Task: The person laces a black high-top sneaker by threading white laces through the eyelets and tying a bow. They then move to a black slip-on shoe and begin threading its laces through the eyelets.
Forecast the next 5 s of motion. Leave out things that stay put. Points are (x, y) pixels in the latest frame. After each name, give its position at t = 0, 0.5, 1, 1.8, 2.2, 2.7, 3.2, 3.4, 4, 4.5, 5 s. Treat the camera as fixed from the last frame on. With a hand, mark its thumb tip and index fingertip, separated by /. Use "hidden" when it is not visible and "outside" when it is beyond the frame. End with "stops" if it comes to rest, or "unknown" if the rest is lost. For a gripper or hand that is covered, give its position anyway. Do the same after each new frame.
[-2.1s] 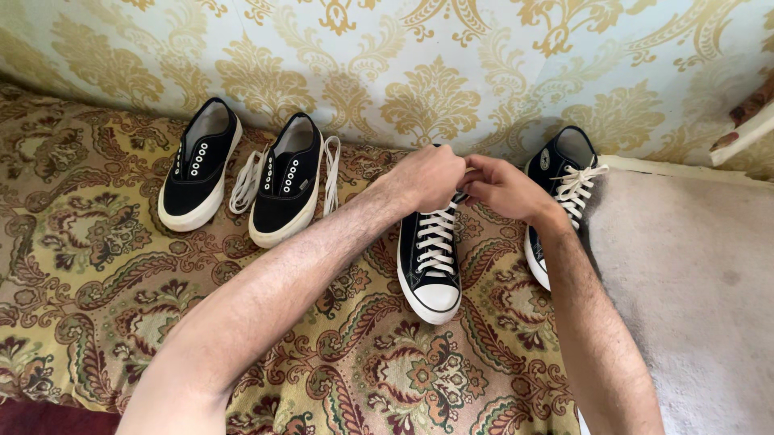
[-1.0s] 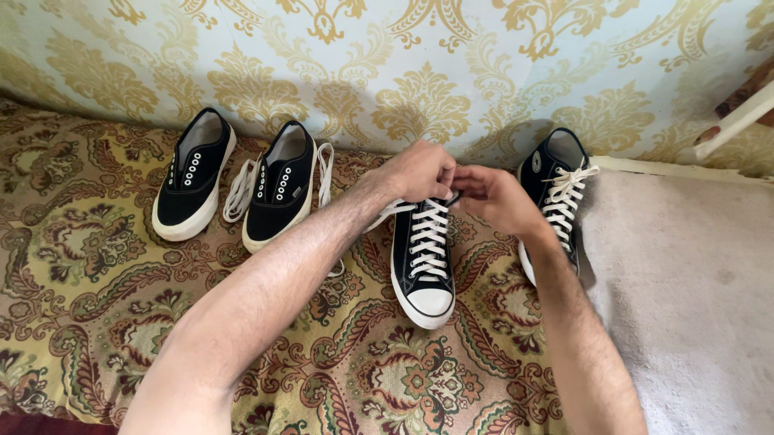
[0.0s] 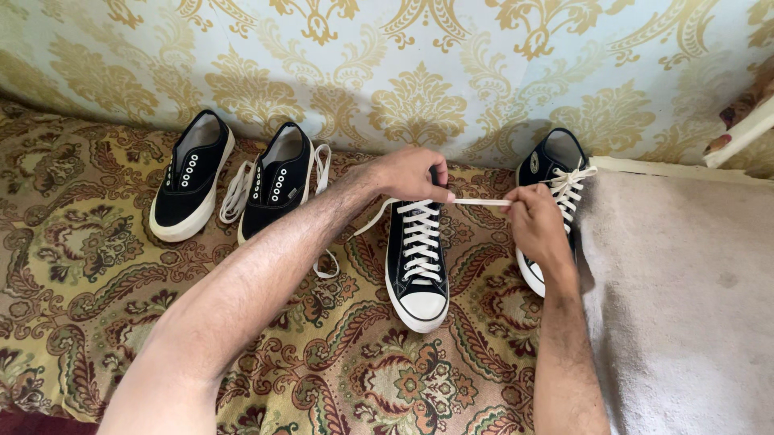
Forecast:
white high-top shoelace: (421, 238) (420, 239) (423, 242) (417, 237) (411, 240) (396, 230) (398, 225) (402, 225) (401, 220) (409, 226) (413, 229)
left hand: (447, 202)/(437, 185) (437, 197)/(436, 186) (432, 200)/(430, 193) (396, 202)/(380, 207) (381, 200)/(367, 208) (420, 169)/(411, 161) (388, 137)/(427, 157) (403, 139)/(426, 160) (387, 178)/(389, 173) (366, 201)/(363, 200) (397, 205)/(396, 189)
right hand: (517, 202)/(506, 207) (534, 197)/(530, 200) (525, 200)/(524, 208) (493, 214)/(498, 202) (454, 202)/(451, 184) (413, 181)/(412, 177) (421, 174)/(409, 167) (417, 179)/(403, 172) (420, 186)/(419, 174) (459, 208)/(454, 197) (425, 213)/(438, 200)

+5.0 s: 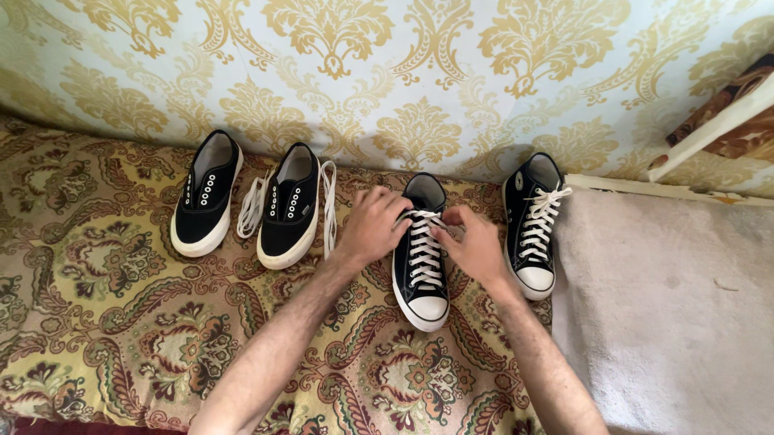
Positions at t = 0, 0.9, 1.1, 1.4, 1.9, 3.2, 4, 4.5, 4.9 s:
left hand: (409, 222)/(407, 206) (413, 217)/(411, 219) (416, 216)/(416, 214) (425, 210)/(419, 207) (421, 210)/(422, 203) (419, 219)/(414, 217) (411, 213)/(419, 199) (414, 206)/(413, 203) (409, 210)/(406, 208)
right hand: (436, 230)/(447, 218) (437, 207)/(427, 207) (431, 210)/(424, 205) (429, 208)/(427, 199) (424, 213)/(419, 206) (422, 217)/(422, 205) (422, 225)/(419, 214) (424, 217)/(430, 198) (434, 221)/(440, 197)

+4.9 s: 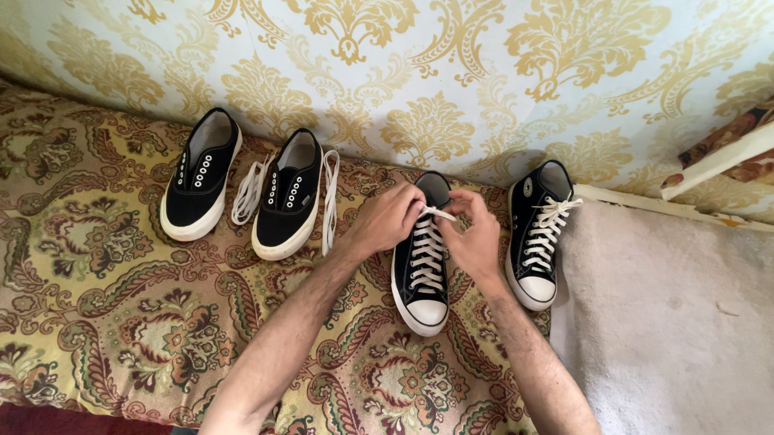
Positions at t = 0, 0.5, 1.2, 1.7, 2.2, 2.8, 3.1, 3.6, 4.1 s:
black high-top sneaker: (421, 257) (421, 257) (421, 263) (423, 260) (426, 258) (432, 255) (432, 253) (481, 241) (509, 223)
white high-top shoelace: (426, 245) (428, 242) (510, 215) stops
left hand: (419, 204)/(416, 201) (412, 204)/(409, 200) (429, 208)/(432, 206) (433, 218)/(432, 210) (436, 205)/(432, 204) (458, 216)/(442, 215) (448, 227)/(440, 214) (513, 223)/(509, 209) (540, 194)/(537, 181)
right hand: (443, 218)/(453, 194) (454, 216)/(466, 204) (461, 221)/(456, 204) (461, 224)/(459, 207) (461, 233)/(455, 215) (460, 243)/(461, 222) (463, 269)/(471, 227) (489, 285)/(517, 246) (501, 301)/(551, 253)

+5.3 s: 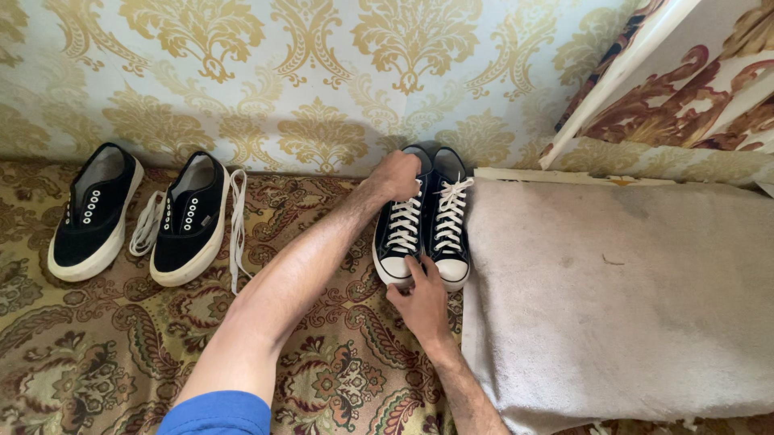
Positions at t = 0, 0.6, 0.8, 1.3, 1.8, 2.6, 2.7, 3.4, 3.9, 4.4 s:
black high-top sneaker: (402, 224) (402, 224) (405, 223) (382, 223) stops
left hand: (410, 185)/(413, 176) (418, 188)/(416, 174) (417, 188)/(415, 173) (377, 226)/(376, 210) (254, 286)/(255, 264) (116, 297)/(118, 284) (114, 286)/(116, 276) (150, 241)/(141, 229) (143, 205)/(135, 193) (151, 217)/(146, 201)
right hand: (390, 287)/(410, 257) (395, 288)/(413, 255) (397, 289)/(416, 255) (379, 288)/(393, 245) (308, 297)/(309, 247) (148, 312)/(148, 273) (150, 300)/(152, 263) (181, 247)/(187, 218) (174, 221)/(184, 193) (171, 223)/(178, 202)

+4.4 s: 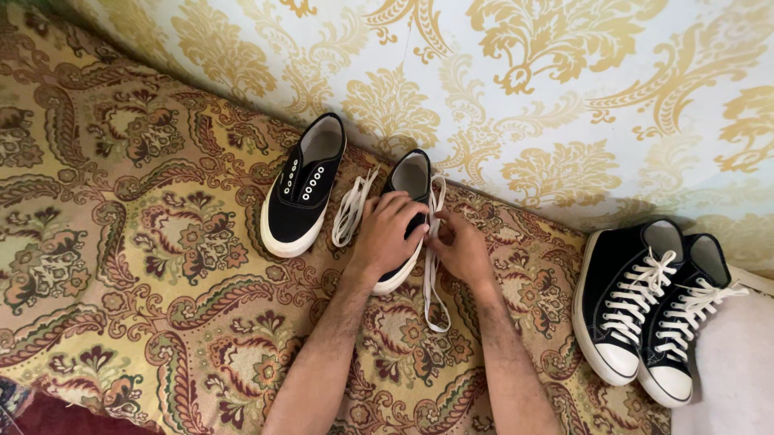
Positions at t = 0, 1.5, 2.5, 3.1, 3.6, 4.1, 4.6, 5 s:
white flat shoelace: (433, 242) (453, 242) (438, 255) (436, 258) (439, 250) (435, 247) stops
left hand: (425, 230)/(425, 213) (457, 241)/(445, 240) (435, 247)/(425, 255) (423, 239)/(412, 245) (406, 230)/(407, 218) (402, 239)/(399, 231) (405, 234)/(410, 222) (405, 237)/(408, 230)
right hand: (428, 237)/(437, 215) (511, 214)/(514, 203) (442, 256)/(428, 250) (424, 255)/(418, 240) (423, 244)/(423, 235) (415, 244)/(414, 237) (424, 247)/(418, 244) (428, 245)/(424, 244)

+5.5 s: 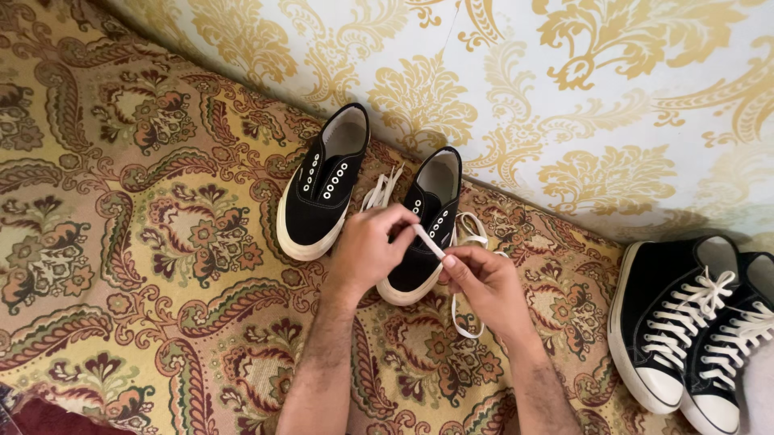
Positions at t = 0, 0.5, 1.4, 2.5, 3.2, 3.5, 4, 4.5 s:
white flat shoelace: (453, 257) (448, 258) (446, 256) (449, 286) (449, 277) stops
left hand: (414, 232)/(416, 222) (401, 224)/(397, 218) (409, 234)/(401, 230) (397, 234)/(397, 231) (399, 234)/(398, 229) (400, 235)/(400, 228) stops
right hand: (449, 261)/(441, 257) (438, 266)/(433, 259) (444, 261)/(439, 255) (417, 233)/(423, 222) (418, 238)/(411, 238) (417, 239)/(412, 243) (421, 237)/(426, 246) (435, 216)/(441, 215)

